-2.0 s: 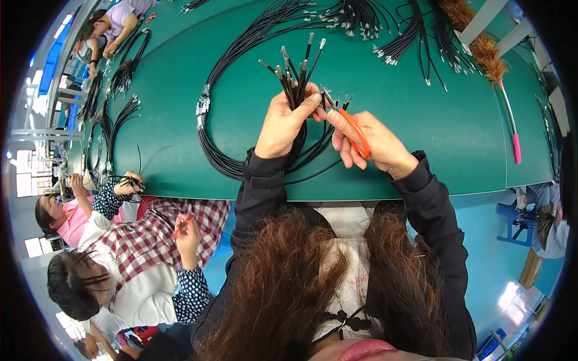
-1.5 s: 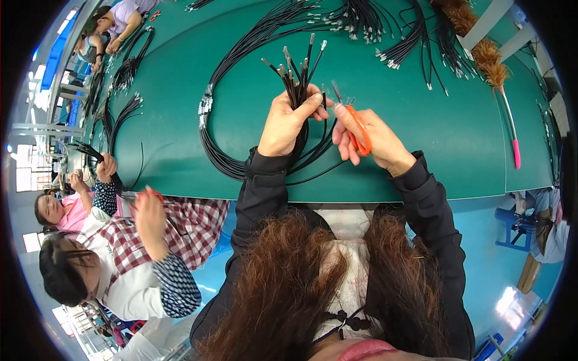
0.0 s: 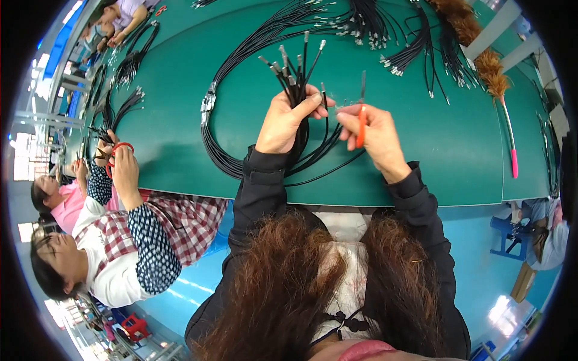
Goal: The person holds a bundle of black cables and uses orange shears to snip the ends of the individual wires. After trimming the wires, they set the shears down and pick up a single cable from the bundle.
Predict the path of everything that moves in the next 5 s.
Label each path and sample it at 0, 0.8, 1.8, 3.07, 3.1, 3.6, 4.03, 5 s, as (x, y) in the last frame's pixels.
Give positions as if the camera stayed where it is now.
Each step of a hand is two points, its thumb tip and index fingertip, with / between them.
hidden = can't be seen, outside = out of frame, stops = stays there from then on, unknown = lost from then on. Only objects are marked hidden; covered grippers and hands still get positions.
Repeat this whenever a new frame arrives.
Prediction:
bundle of black cables: (295, 92) (297, 95) (313, 104) (306, 115) (306, 115) (268, 106) (275, 110) (291, 122)
orange-handled shears: (361, 119) (392, 102) (357, 100) (341, 127) (342, 126) (355, 148) (354, 154) (352, 140)
left hand: (319, 97)/(322, 98) (319, 97)/(321, 92) (322, 112)/(324, 108) (319, 129)/(317, 107) (319, 128)/(317, 107) (297, 106)/(298, 99) (311, 110)/(309, 104) (318, 127)/(318, 122)
right hand: (341, 114)/(340, 125) (368, 94)/(364, 90) (334, 95)/(330, 96) (323, 129)/(326, 123) (323, 129)/(326, 123) (342, 149)/(343, 145) (342, 156)/(345, 153) (332, 135)/(334, 133)

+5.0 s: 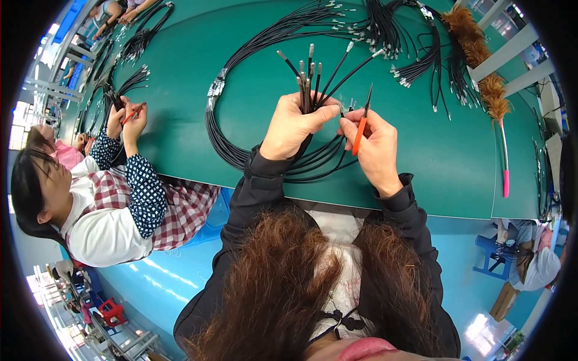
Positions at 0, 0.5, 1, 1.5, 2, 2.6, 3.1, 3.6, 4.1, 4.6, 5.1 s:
bundle of black cables: (310, 102) (312, 100) (308, 101) (311, 103) (311, 102) (309, 102) (310, 96) (336, 100) (318, 102) (323, 107) (326, 100)
orange-handled shears: (361, 127) (365, 122) (361, 124) (361, 118) (368, 112) (364, 112) (362, 109) (369, 111) (371, 107) (363, 107) (364, 104)
left hand: (335, 109)/(333, 107) (335, 105)/(334, 103) (333, 107)/(331, 105) (334, 109)/(331, 108) (332, 106)/(332, 106) (331, 105)/(330, 105) (333, 100)/(329, 92) (342, 107)/(339, 106) (335, 104)/(333, 107) (339, 109)/(336, 109) (339, 104)/(339, 100)
right hand: (345, 121)/(346, 120) (344, 116)/(343, 116) (341, 118)/(340, 118) (344, 106)/(343, 102) (350, 98)/(347, 97) (351, 100)/(347, 99) (347, 101)/(343, 102) (354, 97)/(350, 102) (359, 93)/(355, 99) (350, 99)/(347, 104) (352, 95)/(349, 99)

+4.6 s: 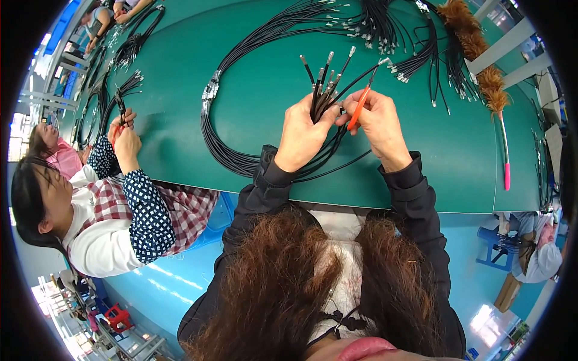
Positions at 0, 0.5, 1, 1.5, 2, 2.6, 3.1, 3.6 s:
bundle of black cables: (319, 107) (322, 99) (322, 103) (307, 96) (309, 97) (313, 100) (314, 84) (303, 82)
orange-handled shears: (360, 106) (361, 103) (366, 103) (371, 125) (359, 131) (360, 133) (355, 117) (368, 117)
left hand: (335, 109)/(332, 109) (336, 103)/(335, 99) (336, 105)/(339, 100) (328, 97)/(331, 97) (330, 98)/(330, 97) (331, 102)/(333, 101) (327, 88)/(327, 88) (321, 86)/(322, 85)
right hand: (347, 98)/(344, 103) (349, 94)/(345, 98) (351, 96)/(346, 98) (362, 102)/(348, 127) (351, 109)/(331, 138) (349, 113)/(352, 154) (349, 96)/(347, 125) (355, 107)/(363, 118)

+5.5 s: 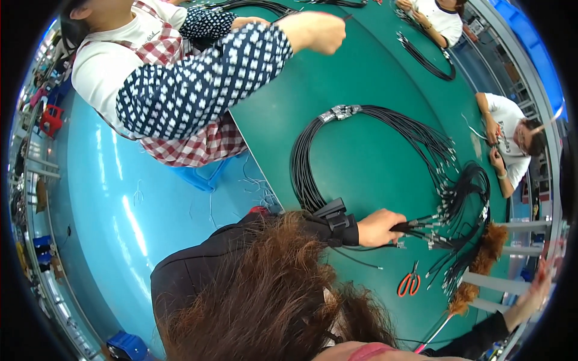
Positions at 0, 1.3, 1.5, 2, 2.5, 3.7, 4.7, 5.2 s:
bundle of black cables: (404, 227) (417, 227) (412, 225) (403, 216) (404, 208) (404, 213) (401, 217) (402, 219)
orange-handled shears: (410, 282) (410, 282) (410, 282) (410, 282) (410, 282) (418, 287) (394, 265) (399, 263)
left hand: (398, 235)/(401, 230) (408, 234)/(408, 231) (406, 231)/(404, 228) (401, 226)/(397, 228) (404, 223)/(401, 224) (406, 224)/(403, 225) (404, 228)/(399, 231) (403, 229)/(398, 232)

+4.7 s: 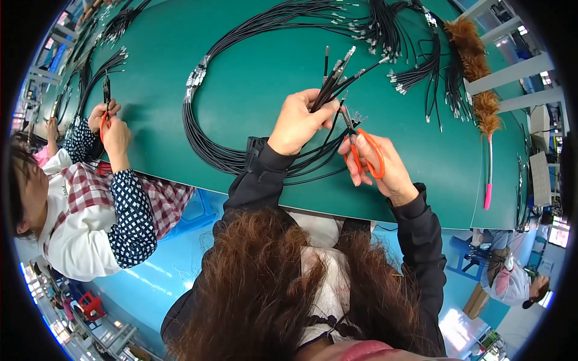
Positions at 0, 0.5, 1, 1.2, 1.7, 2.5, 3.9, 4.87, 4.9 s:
orange-handled shears: (360, 147) (365, 140) (367, 137) (367, 136) (386, 132) (369, 145) (364, 152) (381, 109) (381, 108)
left hand: (338, 103)/(338, 108) (340, 104)/(339, 110) (343, 104)/(342, 108) (342, 103)/(341, 107) (337, 102)/(335, 103) (337, 104)/(332, 100) (336, 92)/(333, 99) (353, 96)/(349, 92) (354, 97)/(351, 92)
right hand: (361, 132)/(345, 154) (362, 124)/(348, 145) (362, 124)/(351, 142) (361, 123)/(350, 141) (380, 118)/(369, 134) (375, 123)/(352, 150) (364, 131)/(346, 161) (367, 99)/(360, 104) (366, 100)/(359, 104)

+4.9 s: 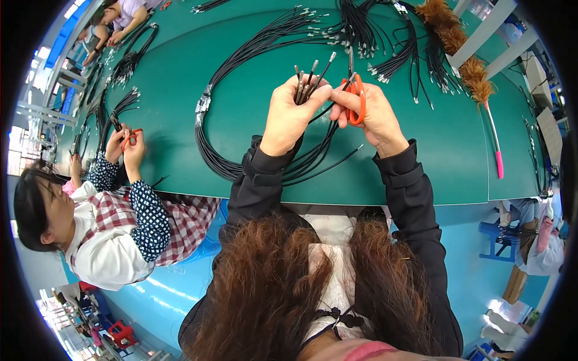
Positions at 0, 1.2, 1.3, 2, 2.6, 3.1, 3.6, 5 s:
bundle of black cables: (303, 94) (297, 98) (298, 96) (291, 106) (296, 110) (295, 106) (276, 104) (260, 82)
orange-handled shears: (354, 96) (342, 117) (341, 116) (336, 113) (309, 129) (314, 133) (319, 135) (325, 107)
left hand: (326, 91)/(324, 89) (325, 95)/(325, 90) (322, 95)/(321, 89) (303, 113)/(303, 96) (304, 122)/(302, 97) (305, 125)/(305, 103) (292, 122)/(294, 104) (289, 86)/(290, 80)
right hand: (337, 91)/(333, 97) (325, 114)/(323, 121) (325, 112)/(323, 120) (320, 108)/(316, 107) (301, 133)/(310, 121) (305, 134)/(315, 121) (312, 137)/(315, 130) (311, 105)/(310, 104)

